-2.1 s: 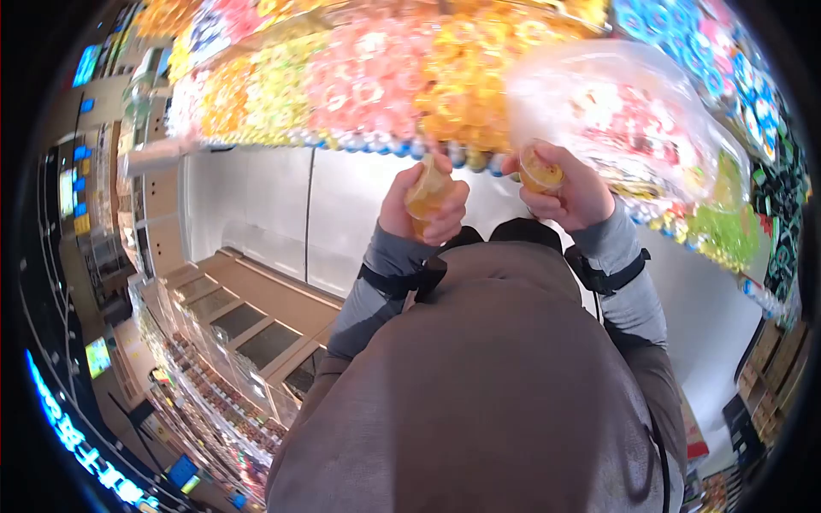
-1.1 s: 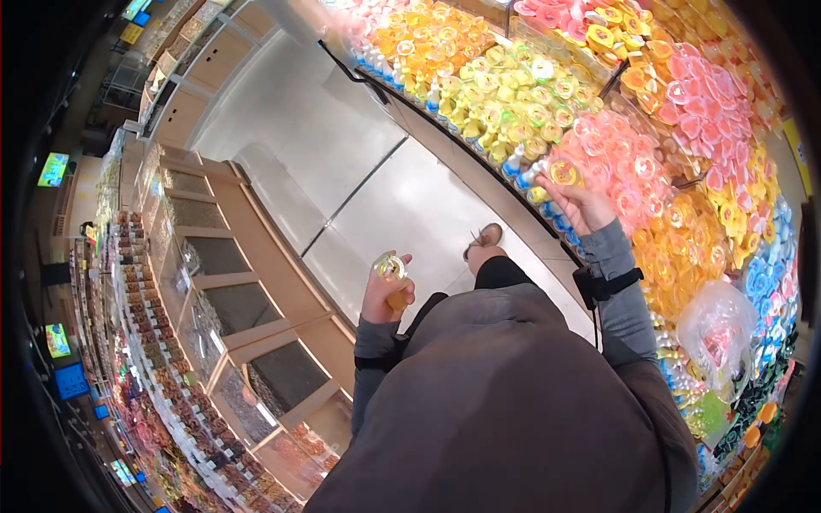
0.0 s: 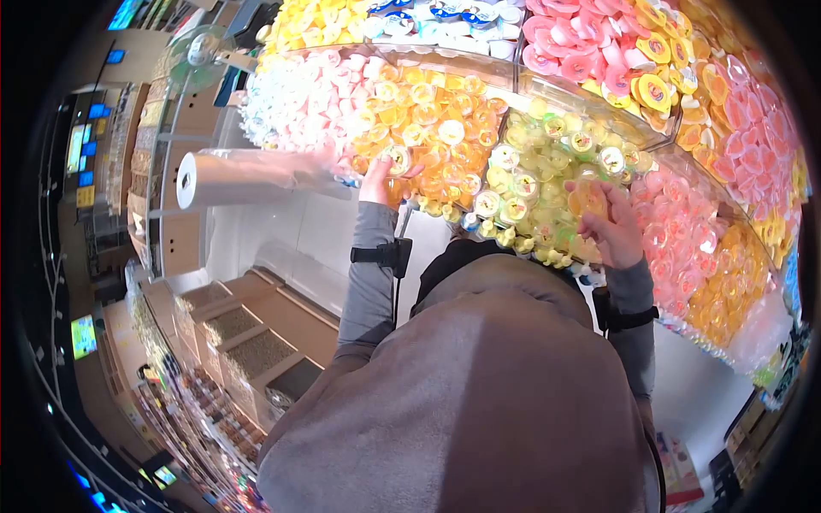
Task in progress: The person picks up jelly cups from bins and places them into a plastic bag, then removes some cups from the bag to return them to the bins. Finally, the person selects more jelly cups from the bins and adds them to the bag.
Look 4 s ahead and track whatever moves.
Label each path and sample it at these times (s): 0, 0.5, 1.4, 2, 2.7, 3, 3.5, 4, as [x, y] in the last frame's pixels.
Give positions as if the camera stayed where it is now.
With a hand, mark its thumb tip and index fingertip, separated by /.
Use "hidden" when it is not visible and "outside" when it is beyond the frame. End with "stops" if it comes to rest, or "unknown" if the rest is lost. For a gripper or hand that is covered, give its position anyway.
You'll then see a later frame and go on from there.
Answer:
small orange jelly cup: [588, 199] [442, 145] [400, 153] hidden hidden hidden hidden hidden
yellow-green jelly cup: [396, 160] [374, 149] [356, 192] [359, 154] [364, 136] [350, 123] [374, 96] [548, 234]
small orange jelly cup: [399, 186] [365, 172] [355, 212] [351, 166] [344, 145] [341, 136] [357, 111] [528, 226]
large orange jelly cup with printed lid: hidden hidden hidden [447, 142] [464, 177] [478, 173] [512, 179] [617, 358]
left hand: [387, 158]/[396, 149] [356, 137]/[381, 131] [348, 182]/[358, 179] [366, 161]/[357, 145] [374, 139]/[375, 126] [361, 131]/[350, 113] [382, 109]/[368, 81] [537, 250]/[554, 213]
right hand: [588, 212]/[585, 184] [457, 132]/[444, 138] [402, 170]/[409, 133] [432, 142]/[449, 135] [457, 184]/[461, 167] [466, 185]/[474, 164] [515, 192]/[513, 177] [608, 369]/[620, 349]

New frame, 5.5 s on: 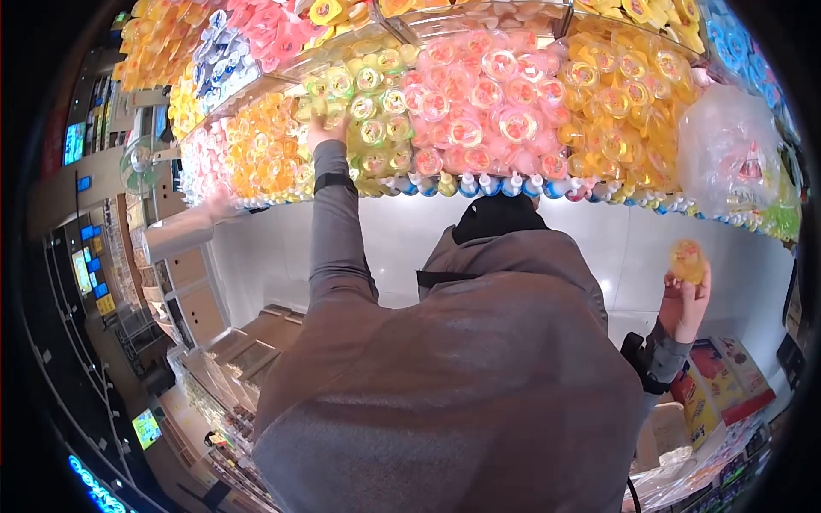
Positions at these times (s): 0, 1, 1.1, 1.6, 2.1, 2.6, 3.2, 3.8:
small orange jelly cup: hidden [614, 118] [644, 124] [612, 83] [523, 129] [339, 220] [236, 188] hidden
large orange jelly cup with printed lid: [688, 262] [769, 219] [776, 219] [776, 210] [730, 193] [710, 210] [624, 193] [506, 159]
left hand: [345, 116]/[319, 116] [611, 101]/[613, 86] [642, 109]/[639, 95] [621, 81]/[609, 54] [530, 139]/[510, 111] [349, 208]/[333, 206] [243, 185]/[228, 185] [252, 174]/[250, 162]
right hand: [687, 281]/[694, 252] [775, 236]/[767, 198] [783, 239]/[774, 203] [783, 230]/[771, 191] [739, 217]/[722, 167] [728, 235]/[702, 195] [630, 220]/[632, 184] [506, 185]/[520, 141]

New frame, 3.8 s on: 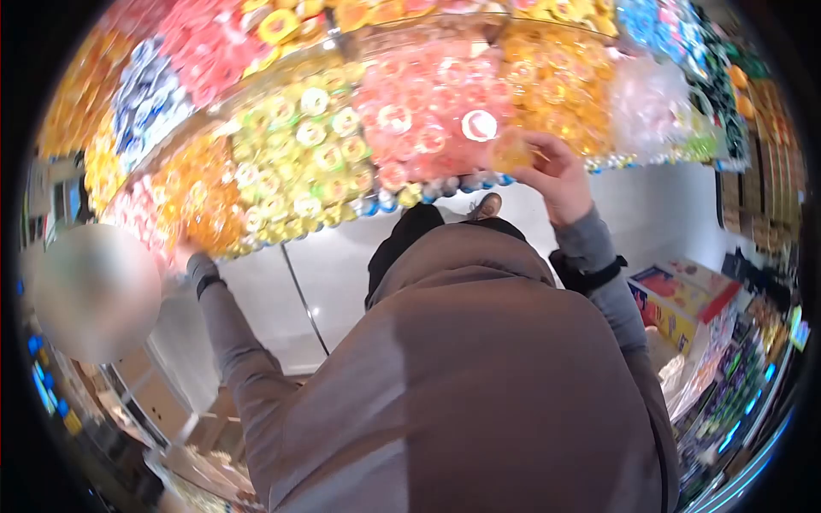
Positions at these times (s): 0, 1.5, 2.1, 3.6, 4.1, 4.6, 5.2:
translucent smiley-face plastic bag: [649, 103] [663, 101] [669, 109] [627, 106] [621, 93] [721, 91] [711, 110]
large orange jelly cup with printed lid: [511, 153] [603, 68] [591, 72] hidden hidden hidden hidden
left hand: [189, 234]/[184, 220] [606, 77]/[604, 53] [593, 90]/[592, 73] [563, 71]/[555, 73] [553, 91]/[545, 93] [551, 110]/[544, 108] [584, 82]/[574, 83]
right hand: [516, 174]/[518, 136] [696, 126]/[691, 119] [658, 152]/[665, 153] [712, 105]/[706, 98] [633, 115]/[626, 98] unknown

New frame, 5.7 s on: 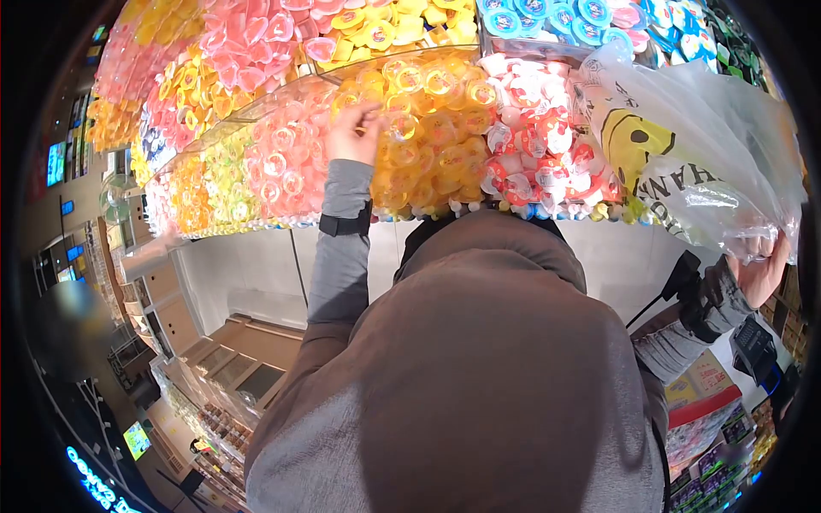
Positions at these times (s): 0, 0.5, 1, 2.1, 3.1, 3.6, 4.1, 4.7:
translucent smiley-face plastic bag: [686, 154] [722, 130] [698, 156] [604, 151] [641, 139] [577, 106] [563, 106] [548, 122]
left hand: [385, 120]/[377, 107] [415, 91]/[412, 62] outside [363, 158]/[320, 120] [569, 94]/[558, 81] [500, 87]/[498, 69] [499, 112]/[492, 91] [315, 259]/[341, 229]

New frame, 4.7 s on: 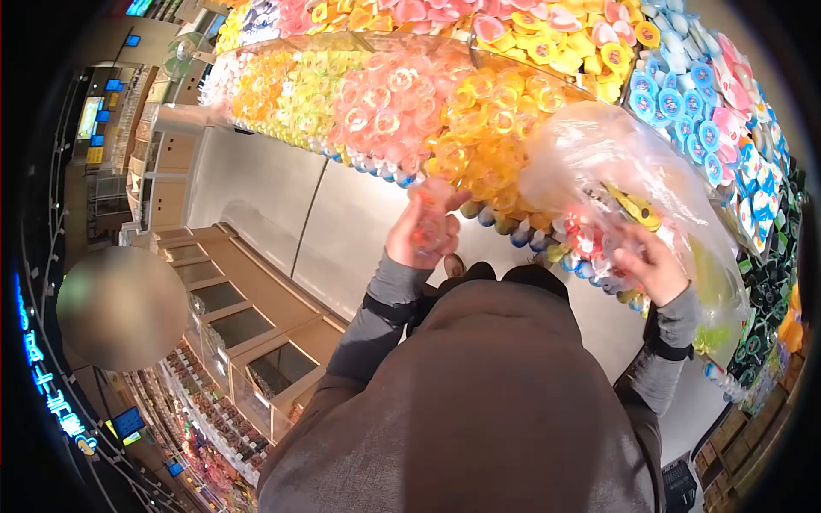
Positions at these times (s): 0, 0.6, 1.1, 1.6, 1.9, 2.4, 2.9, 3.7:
handful of pink jelly cups: [431, 215] [281, 259] [292, 230] [317, 139] [318, 126] [317, 116] [327, 110] [297, 105]
pink jelly cup: [625, 246] [397, 166] [394, 155] [373, 100] [402, 81] [400, 80] hidden hidden
left hand: [411, 193]/[445, 182] [269, 251]/[283, 241] [278, 218]/[294, 209] [308, 124]/[323, 121] [311, 112]/[326, 108] [311, 102]/[325, 100] [328, 101]/[342, 98] [293, 97]/[306, 93]
right hand: [620, 250]/[621, 230] [396, 175]/[401, 153] [391, 162]/[398, 143] [370, 113]/[377, 88] [381, 104]/[385, 83] [376, 106]/[381, 82] [311, 113]/[321, 82] [400, 74]/[409, 69]

